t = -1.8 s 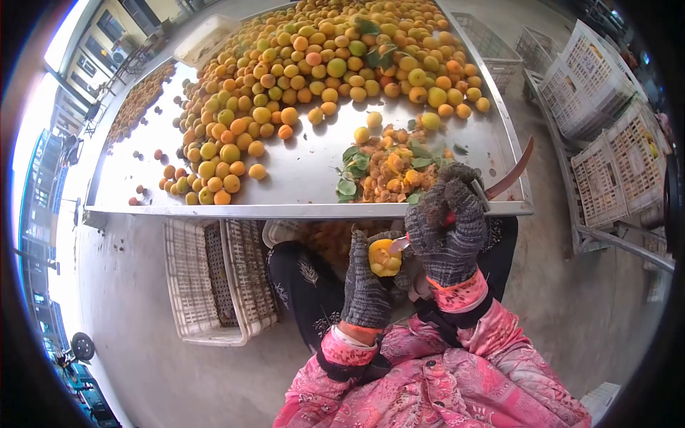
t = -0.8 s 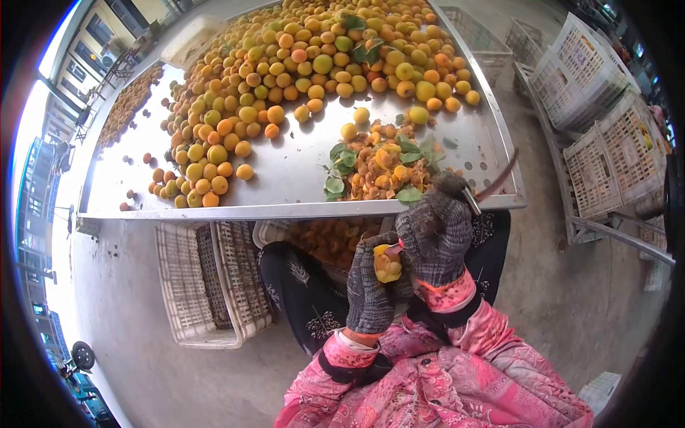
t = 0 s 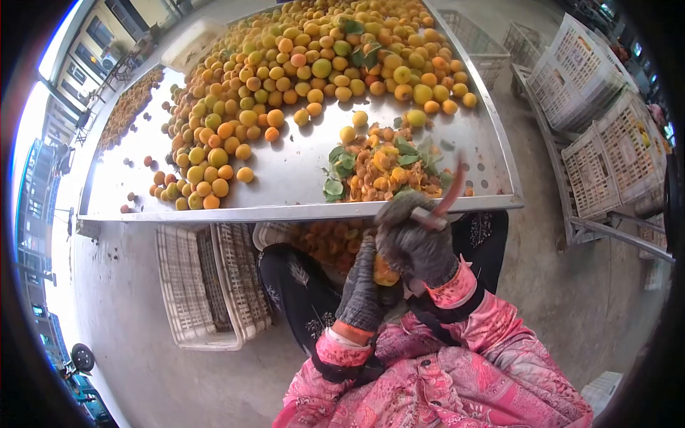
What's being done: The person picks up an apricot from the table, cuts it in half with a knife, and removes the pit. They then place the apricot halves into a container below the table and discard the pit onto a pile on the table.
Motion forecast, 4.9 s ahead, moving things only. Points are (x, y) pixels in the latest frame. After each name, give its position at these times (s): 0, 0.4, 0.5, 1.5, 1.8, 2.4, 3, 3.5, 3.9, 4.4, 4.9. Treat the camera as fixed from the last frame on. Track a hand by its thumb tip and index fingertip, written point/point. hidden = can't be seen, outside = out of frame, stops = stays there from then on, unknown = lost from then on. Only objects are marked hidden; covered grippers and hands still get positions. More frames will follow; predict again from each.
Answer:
curved knife with red handle: (431, 217) (442, 197) (434, 198) (447, 201) (421, 201) (451, 179) (391, 224) (369, 239) (399, 159) (458, 157) (459, 166)
cut yellow apricot: (385, 269) (383, 269) (384, 273) (373, 260) (383, 270) (352, 251) (351, 242) (356, 238) hidden hidden hidden
left hand: (379, 260)/(396, 253) (379, 260)/(382, 245) (400, 269)/(397, 244) (354, 250)/(373, 237) (368, 251)/(380, 243) (321, 241)/(349, 234) (361, 239)/(353, 225) (357, 244)/(351, 224) (331, 255)/(325, 245) (387, 115)/(379, 120) (418, 89)/(396, 91)
right hand: (385, 231)/(381, 220) (418, 211)/(408, 191) (412, 210)/(399, 191) (415, 204)/(409, 192) (392, 217)/(382, 208) (397, 193)/(396, 180) (371, 244)/(370, 225) (359, 261)/(361, 243) (388, 177)/(399, 143) (452, 168)/(448, 164) (455, 176)/(450, 170)

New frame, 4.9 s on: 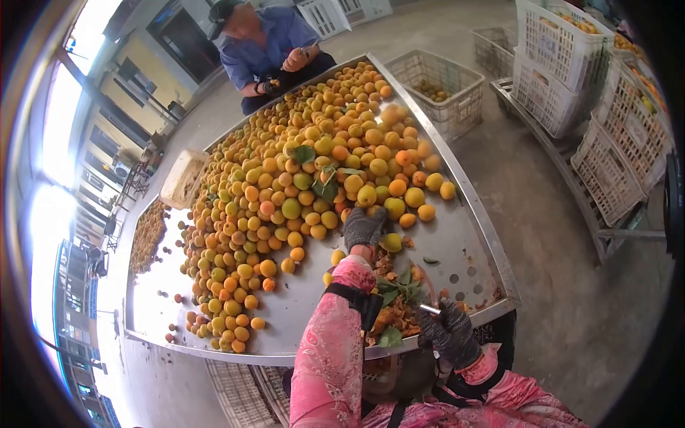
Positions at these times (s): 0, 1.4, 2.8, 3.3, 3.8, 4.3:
curved knife with red handle: (430, 307) (355, 368) (366, 380) (366, 387) (365, 391) (361, 381)
orange apricot: hidden (322, 358) (328, 371) (329, 379) (335, 385) (333, 377)
left hand: (384, 209)/(366, 213) (317, 375)/(321, 343) (324, 385)/(326, 357) (312, 398)/(328, 356) (319, 400)/(334, 363) (331, 394)/(343, 364)
right hand: (424, 322)/(422, 312) (363, 389)/(346, 380) (372, 399)/(354, 394) (367, 408)/(355, 394) (366, 409)/(359, 391) (364, 401)/(355, 390)

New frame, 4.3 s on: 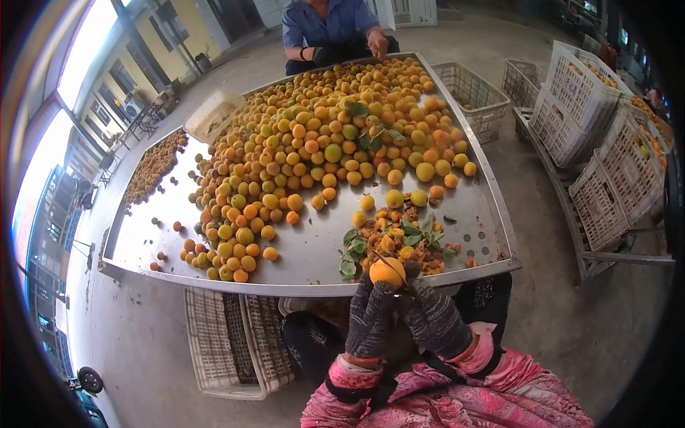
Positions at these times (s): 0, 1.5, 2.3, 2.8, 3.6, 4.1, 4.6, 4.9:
curved knife with red handle: (405, 287) (401, 280) (417, 281) (387, 289) (391, 303) (369, 293) (453, 257) (456, 272)
orange apricot: (386, 273) (388, 267) (362, 288) (380, 307) (347, 311) (316, 310) (378, 312) (387, 315)
left hand: (388, 285)/(393, 265) (370, 276)/(384, 271) (355, 289)/(363, 284) (372, 300)/(382, 296) (327, 301)/(345, 300) (295, 306)/(314, 294) (355, 300)/(377, 297) (368, 302)/(388, 297)
right hand: (402, 312)/(398, 296) (400, 303)/(402, 279) (402, 299)/(401, 285) (379, 324)/(376, 287) (363, 321)/(377, 287) (359, 307)/(359, 292) (437, 255)/(430, 234) (430, 267)/(429, 253)

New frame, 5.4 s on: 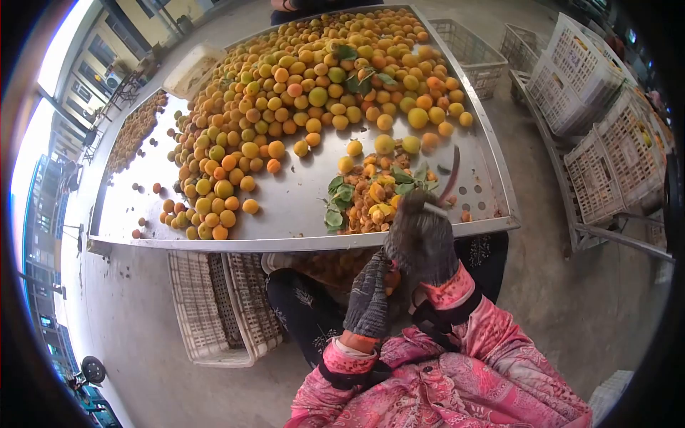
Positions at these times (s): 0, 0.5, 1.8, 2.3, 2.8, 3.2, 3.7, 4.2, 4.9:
curved knife with red handle: (436, 209) (431, 219) (435, 186) (439, 184) (407, 233) (403, 258) (410, 251) (404, 237) (406, 237)
orange apricot: (391, 280) (373, 267) hidden hidden hidden hidden hidden hidden hidden
large yellow apricot: (384, 144) (384, 144) (388, 141) (373, 143) (366, 216) (364, 240) (382, 245) (385, 227) (381, 226)
left hand: (385, 263)/(394, 259) (370, 255)/(372, 250) (391, 144)/(378, 123) (366, 135)/(372, 130) (358, 228)/(361, 196) (356, 251)/(362, 218) (387, 261)/(378, 225) (391, 239)/(386, 215) (378, 229)/(378, 210)
right hand: (402, 223)/(397, 207) (410, 223)/(405, 208) (427, 206)/(429, 189) (433, 194)/(432, 185) (407, 257)/(406, 231) (400, 281)/(396, 257) (415, 286)/(399, 263) (404, 275)/(396, 252) (415, 266)/(408, 248)

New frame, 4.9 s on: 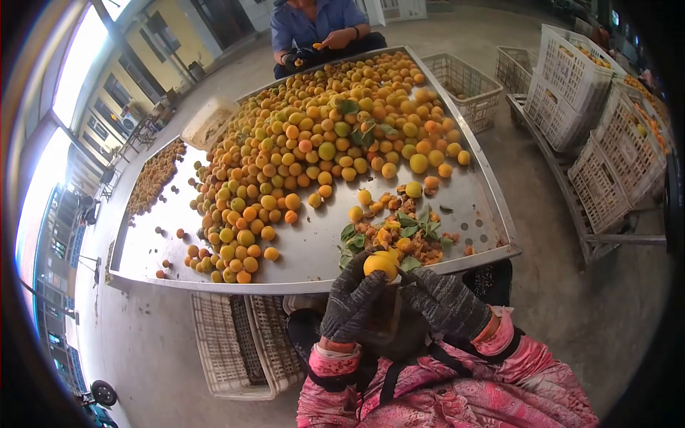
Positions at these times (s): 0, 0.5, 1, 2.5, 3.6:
left hand: (378, 270)/(379, 254) (387, 275)/(385, 257) (387, 275)/(384, 263) (393, 270)/(387, 258) (391, 270)/(388, 265)

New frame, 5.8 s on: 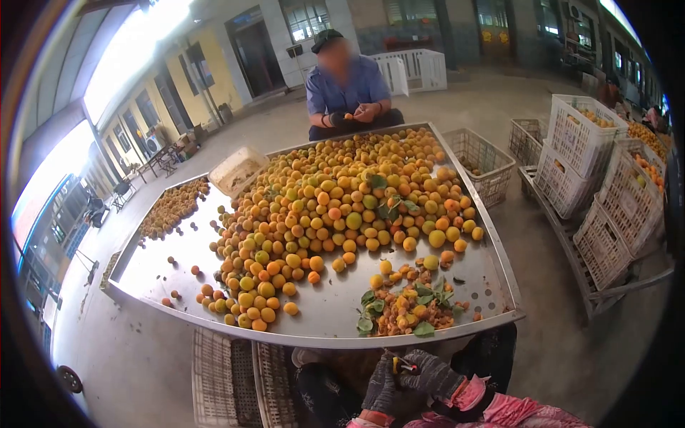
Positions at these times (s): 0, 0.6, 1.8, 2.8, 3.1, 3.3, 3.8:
curved knife with red handle: (405, 364) (412, 359) (466, 321) (493, 320) (489, 309) (485, 308) (480, 315)
large yellow apricot: (395, 365) (387, 374) (397, 346) (431, 354) stops
left hand: (401, 366)/(401, 359) (383, 366)/(386, 358) (397, 340)/(398, 329) (409, 339)/(434, 342) (429, 351)/(427, 337) (426, 347)/(430, 339) (417, 344)/(426, 338)
right hand: (398, 379)/(397, 366) (400, 371)/(403, 361) (450, 329)/(445, 319) (470, 321)/(469, 304) (466, 315)/(464, 299) (455, 319)/(457, 305) (455, 323)/(457, 307)

